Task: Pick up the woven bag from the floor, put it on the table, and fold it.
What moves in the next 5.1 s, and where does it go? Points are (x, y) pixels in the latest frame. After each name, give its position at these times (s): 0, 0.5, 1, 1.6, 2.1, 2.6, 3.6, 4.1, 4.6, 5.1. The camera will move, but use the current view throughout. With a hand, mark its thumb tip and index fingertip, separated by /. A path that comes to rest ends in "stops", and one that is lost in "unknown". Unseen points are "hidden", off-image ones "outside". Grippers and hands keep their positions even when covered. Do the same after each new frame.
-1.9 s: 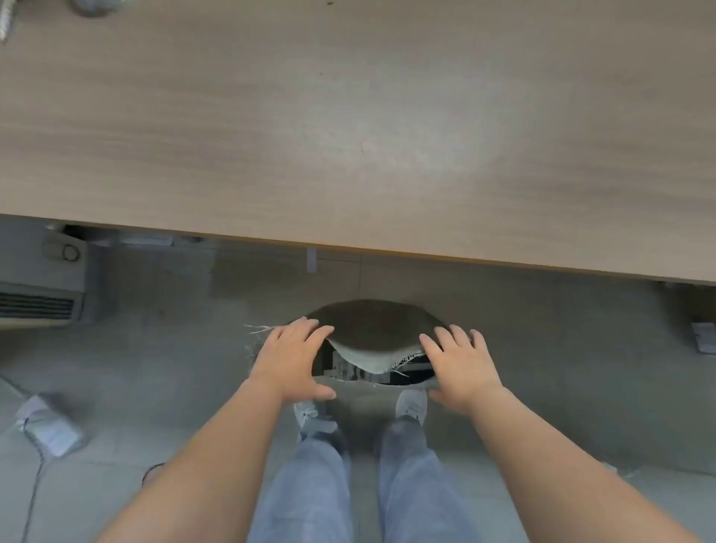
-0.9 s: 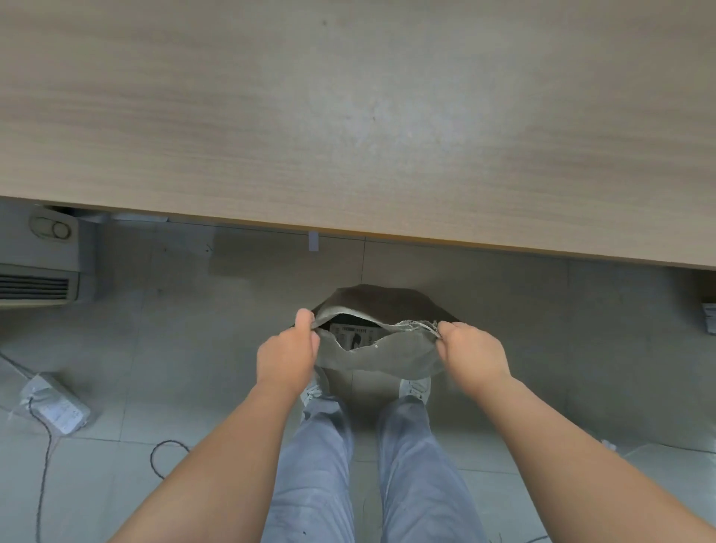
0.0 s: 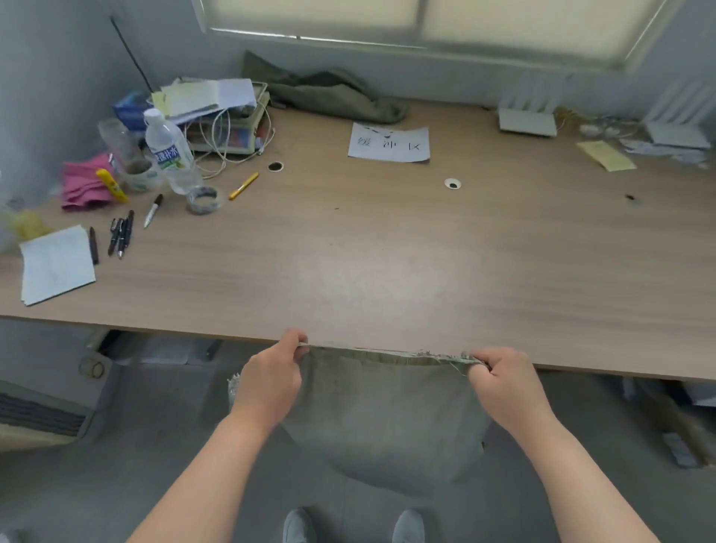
grey-green woven bag: (386, 412) (384, 373) (398, 204) (498, 112) (462, 93) (426, 116) (423, 152) (413, 202) (410, 211) (418, 161)
left hand: (285, 362)/(304, 345) (282, 205)/(252, 232) outside outside outside (338, 60)/(298, 20) (374, 138)/(374, 149) (381, 181)/(376, 169) (374, 190)/(360, 214) (350, 157)/(353, 151)
right hand: (478, 372)/(491, 381) (575, 247)/(602, 260) outside outside outside (494, 111)/(491, 109) (485, 139)/(472, 147) (456, 203)/(462, 181) (458, 223)/(462, 243) (521, 150)/(497, 153)

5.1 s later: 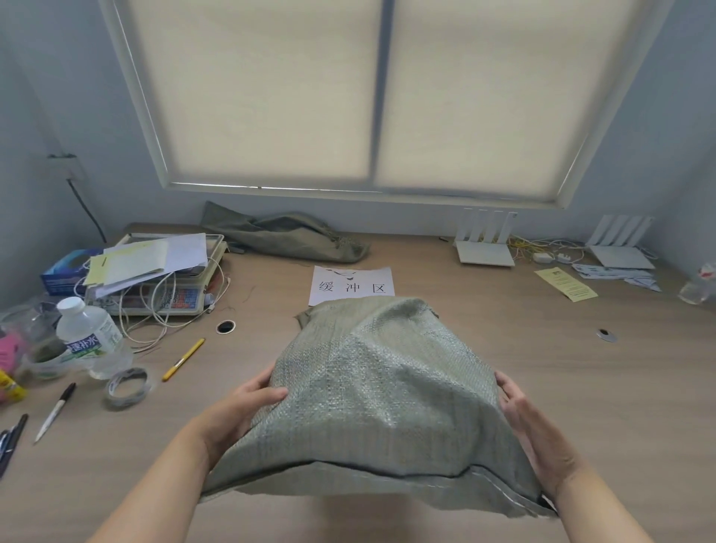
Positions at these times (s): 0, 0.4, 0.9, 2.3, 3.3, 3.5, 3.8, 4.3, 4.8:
grey-green woven bag: (378, 403) (370, 378) (362, 347) (352, 261) (350, 249) (347, 250) (337, 254) (327, 253) (334, 220)
left hand: (291, 400)/(301, 365) (241, 351)/(264, 346) (256, 332)/(251, 315) (194, 125)/(198, 142) (174, 71)/(174, 98) (160, 37)/(158, 67) (134, 27)/(137, 62) (125, 34)/(130, 52) (161, 56)/(168, 73)
right hand: (504, 409)/(471, 372) (501, 414)/(475, 365) (524, 362)/(497, 336) (523, 147)/(520, 148) (525, 60)/(519, 84) (536, 51)/(535, 57) (518, 47)/(513, 46) (486, 67)/(489, 60) (464, 91)/(473, 96)

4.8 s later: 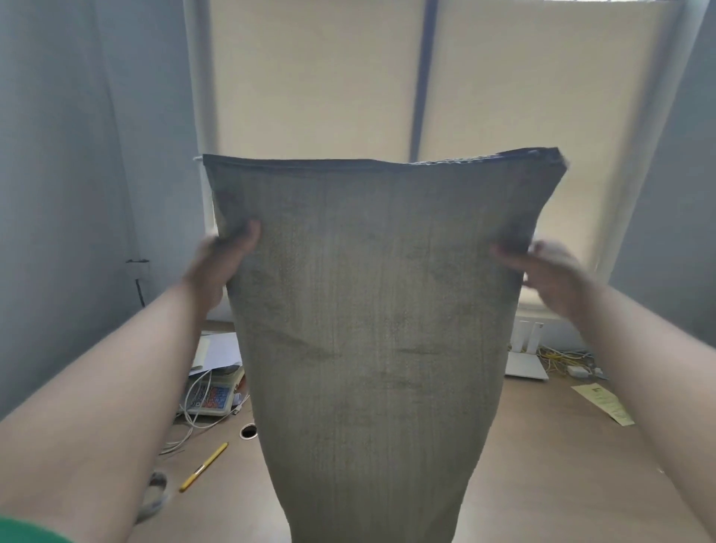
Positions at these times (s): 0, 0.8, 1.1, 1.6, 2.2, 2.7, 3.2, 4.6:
grey-green woven bag: (375, 341) (372, 287) (366, 303) (360, 261) (354, 296) (356, 277) (358, 243) (359, 258)
left hand: (259, 220)/(259, 229) (242, 163)/(234, 172) (242, 187)/(231, 195) (220, 126)/(207, 131) (230, 169)/(215, 174) (224, 141)/(206, 146) (219, 99)/(206, 105) (232, 114)/(216, 120)
right hand: (482, 247)/(489, 246) (504, 192)/(507, 197) (491, 220)/(494, 225) (496, 172)/(502, 186) (489, 205)/(495, 213) (494, 179)/(505, 184) (504, 137)/(510, 147) (500, 158)/(509, 170)

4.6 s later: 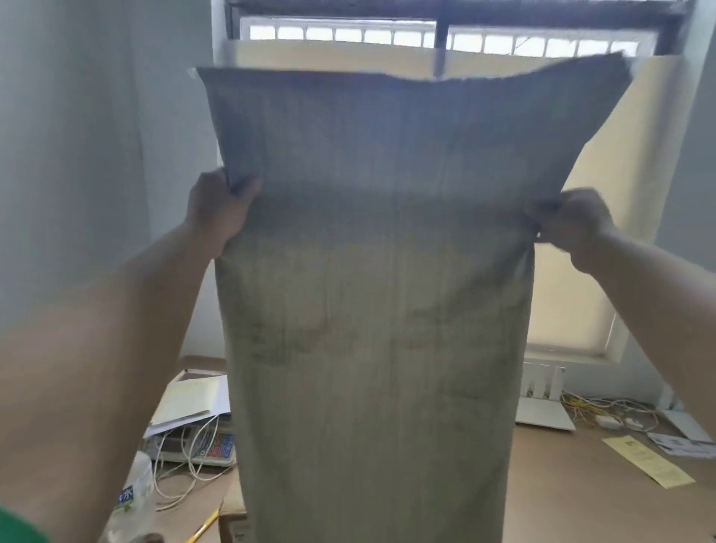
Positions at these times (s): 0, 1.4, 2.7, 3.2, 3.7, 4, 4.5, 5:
grey-green woven bag: (378, 308) (399, 349) (405, 413) (396, 437) (402, 475) (400, 496) (398, 530) (401, 540)
left hand: (258, 171)/(242, 175) (258, 185)/(258, 192) (257, 325)/(266, 303) (239, 308)/(231, 325) (266, 358)/(257, 352) (244, 400)/(240, 372) (247, 422)/(252, 415) (238, 448)/(252, 437)
right hand: (518, 209)/(528, 221) (569, 203)/(554, 222) (601, 298)/(579, 325) (570, 395)/(558, 324) (581, 399)/(562, 375) (576, 459)/(550, 400) (554, 455)/(558, 447) (574, 509)/(557, 453)

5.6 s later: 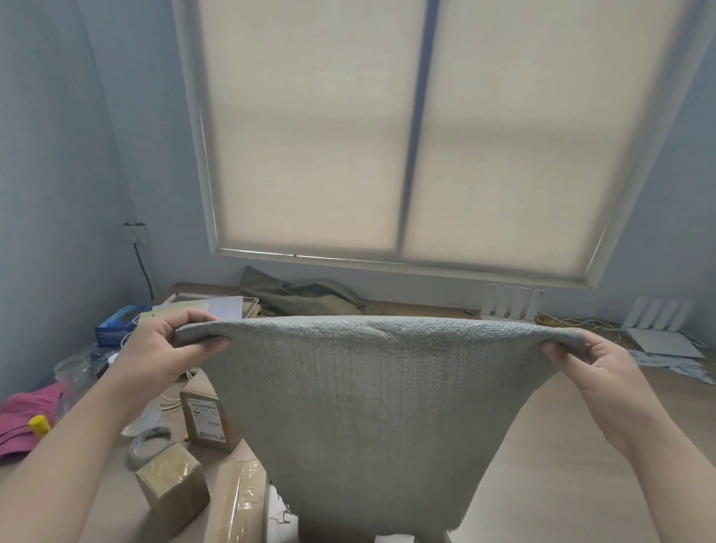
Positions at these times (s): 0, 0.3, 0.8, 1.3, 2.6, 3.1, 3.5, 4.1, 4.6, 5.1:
grey-green woven bag: (375, 416) (386, 412) (385, 434) (388, 448) (407, 414) (412, 425) (414, 444) (420, 425) (420, 428) (413, 409)
left hand: (230, 345)/(230, 329) (215, 302)/(214, 309) (220, 292)/(220, 312) (226, 352)/(232, 333) (224, 315)/(234, 311) (237, 318)/(246, 327) (252, 370)/(243, 349) (257, 388)/(263, 358) (262, 398)/(268, 346) (273, 380)/(273, 337)
right hand: (557, 344)/(536, 332) (569, 317)/(545, 316) (532, 405)/(536, 326) (550, 434)/(536, 345) (574, 346)/(564, 336) (557, 375)/(546, 373) (563, 379)/(567, 341) (586, 434)/(564, 367) (596, 422)/(577, 380) (587, 393)/(584, 394)

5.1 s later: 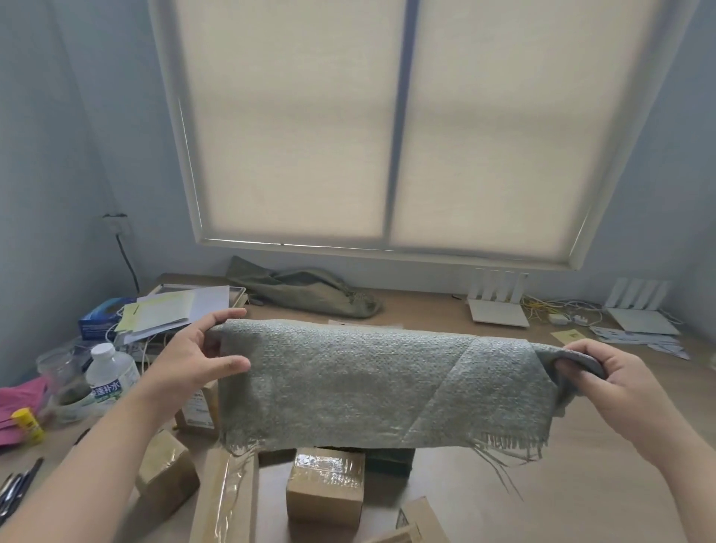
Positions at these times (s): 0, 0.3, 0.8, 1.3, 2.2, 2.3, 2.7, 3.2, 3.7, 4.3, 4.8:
grey-green woven bag: (389, 386) (398, 372) (410, 359) (432, 362) (488, 404) (496, 405) (587, 418) outside outside outside outside
left hand: (252, 363)/(251, 321) (241, 350)/(245, 327) (238, 353)/(254, 337) (278, 368)/(273, 342) (331, 367)/(332, 362) (343, 367)/(344, 360) (427, 369)/(426, 360) (552, 381)/(552, 375) (612, 366)/(618, 363) (691, 378)/(690, 381) (699, 384)/(687, 379)
right hand: (556, 366)/(553, 366) (554, 395)/(549, 372) (579, 385)/(566, 372) (592, 376)/(622, 352) (672, 417)/(642, 406) (699, 425)/(664, 412) outside outside outside outside outside

